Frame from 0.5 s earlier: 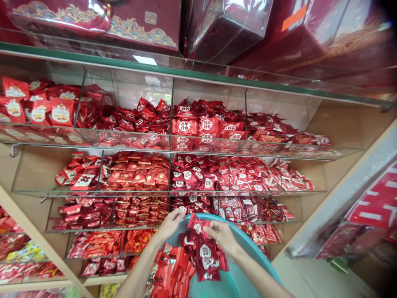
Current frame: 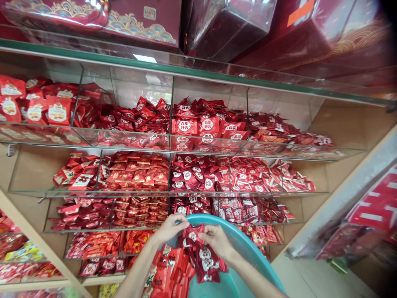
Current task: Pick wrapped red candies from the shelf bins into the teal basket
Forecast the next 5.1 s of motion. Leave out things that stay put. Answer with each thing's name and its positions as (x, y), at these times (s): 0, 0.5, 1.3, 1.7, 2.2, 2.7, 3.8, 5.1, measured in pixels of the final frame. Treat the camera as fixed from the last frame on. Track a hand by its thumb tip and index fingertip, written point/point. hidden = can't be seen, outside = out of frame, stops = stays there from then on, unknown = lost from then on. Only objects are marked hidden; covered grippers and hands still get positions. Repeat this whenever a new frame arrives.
red wrapped candy with white emblem: (194, 236) (197, 231) (216, 230) (215, 231) (210, 229) (213, 235) (206, 238) (209, 238)
left hand: (189, 223)/(188, 229) (188, 216)/(188, 224) (187, 214)/(187, 225) (187, 215)/(187, 226) (188, 217)/(187, 227) stops
right hand: (197, 233)/(203, 241) (203, 229)/(207, 236) (224, 230)/(228, 236) (222, 232)/(228, 238) (216, 227)/(219, 233) (218, 227)/(223, 238) (211, 232)/(217, 243) (214, 232)/(220, 245)

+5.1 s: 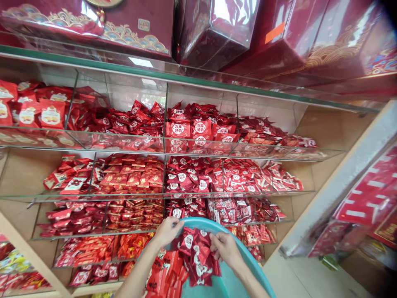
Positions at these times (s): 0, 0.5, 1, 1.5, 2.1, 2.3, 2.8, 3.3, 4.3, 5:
teal plastic basket: (206, 263) (207, 244) (205, 246) (211, 256) (206, 271) (206, 271) (206, 272) (204, 277) stops
red wrapped candy with white emblem: hidden (202, 185) (202, 185) (204, 185) (197, 226) (193, 229) (193, 229) (193, 228) (217, 231) (219, 240)
right hand: (209, 233)/(214, 245) (204, 181)/(203, 184) (204, 185)/(200, 178) (205, 184)/(204, 183) (201, 222)/(204, 226) (198, 224)/(200, 228) (198, 224)/(198, 227) (201, 223)/(202, 226) (221, 223)/(223, 230) (225, 234)/(229, 242)

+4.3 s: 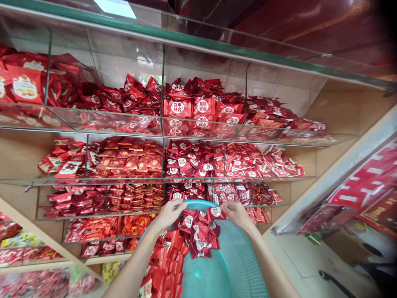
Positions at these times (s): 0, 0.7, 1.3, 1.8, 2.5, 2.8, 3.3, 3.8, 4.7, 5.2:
red wrapped candy with white emblem: (216, 213) (217, 221) (215, 221) (209, 220) (202, 219) (202, 219) (213, 222) stops
right hand: (220, 206)/(221, 212) (223, 215)/(227, 222) (222, 216)/(225, 221) (218, 219)/(216, 222) (202, 236)/(198, 221) (204, 234)/(199, 220) (217, 227)/(213, 215) unknown

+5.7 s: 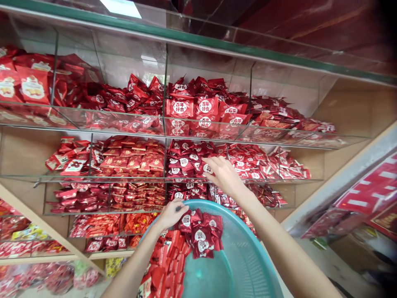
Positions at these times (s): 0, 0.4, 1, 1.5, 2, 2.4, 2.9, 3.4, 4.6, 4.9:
teal plastic basket: (209, 253) (205, 253) (206, 253) (207, 250) (205, 246) (207, 247) (203, 246) (203, 244) (205, 243) (207, 246)
dark red wrapped candy: hidden hidden hidden hidden (183, 163) (190, 167) (203, 213) stops
right hand: (205, 174)/(202, 162) (204, 240)/(197, 230) (203, 234)/(194, 230) (194, 197)/(192, 191) (180, 170)/(185, 159) (191, 176)/(192, 163) (212, 219)/(204, 209) (211, 221)/(203, 213) (201, 174)/(204, 163) (206, 174)/(208, 163)

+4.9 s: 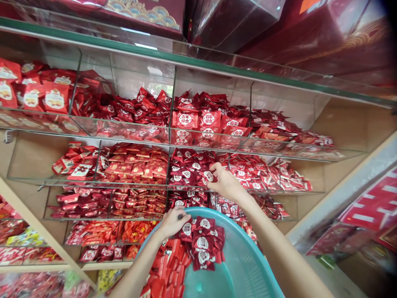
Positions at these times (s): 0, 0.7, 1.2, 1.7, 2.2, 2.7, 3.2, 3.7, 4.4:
teal plastic basket: (208, 258) (206, 261) (206, 262) (205, 254) (203, 245) (202, 245) (202, 248) stops
dark red wrapped candy: (208, 176) (204, 243) (204, 239) (202, 235) stops
right hand: (208, 183)/(210, 171) (212, 253)/(207, 241) (212, 247)/(206, 239) (213, 242)/(204, 237) (199, 183)/(198, 182) (187, 179)/(191, 173) (195, 173)/(195, 176) (204, 176)/(200, 178) (209, 221)/(207, 226)

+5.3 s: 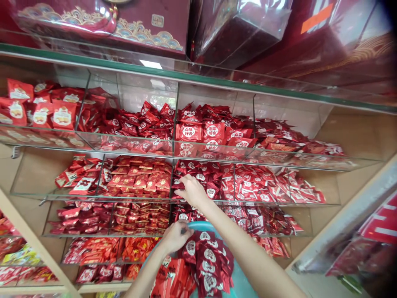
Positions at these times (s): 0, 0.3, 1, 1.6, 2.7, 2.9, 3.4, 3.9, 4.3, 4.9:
teal plastic basket: (208, 267) (209, 272) (211, 280) (211, 282) (214, 281) (213, 282) (211, 279) (209, 275) (209, 272) (211, 275)
dark red wrapped candy: (180, 183) (186, 180) (226, 238) (221, 258) (215, 260) (215, 260) hidden hidden hidden hidden
right hand: (176, 190)/(179, 183) (185, 180)/(184, 183) (235, 234)/(237, 240) (220, 251)/(225, 257) (218, 252)/(221, 258) (217, 254)/(220, 255) (213, 252)/(217, 257) (199, 195)/(202, 196) (177, 195)/(185, 181) (178, 197)/(183, 182)

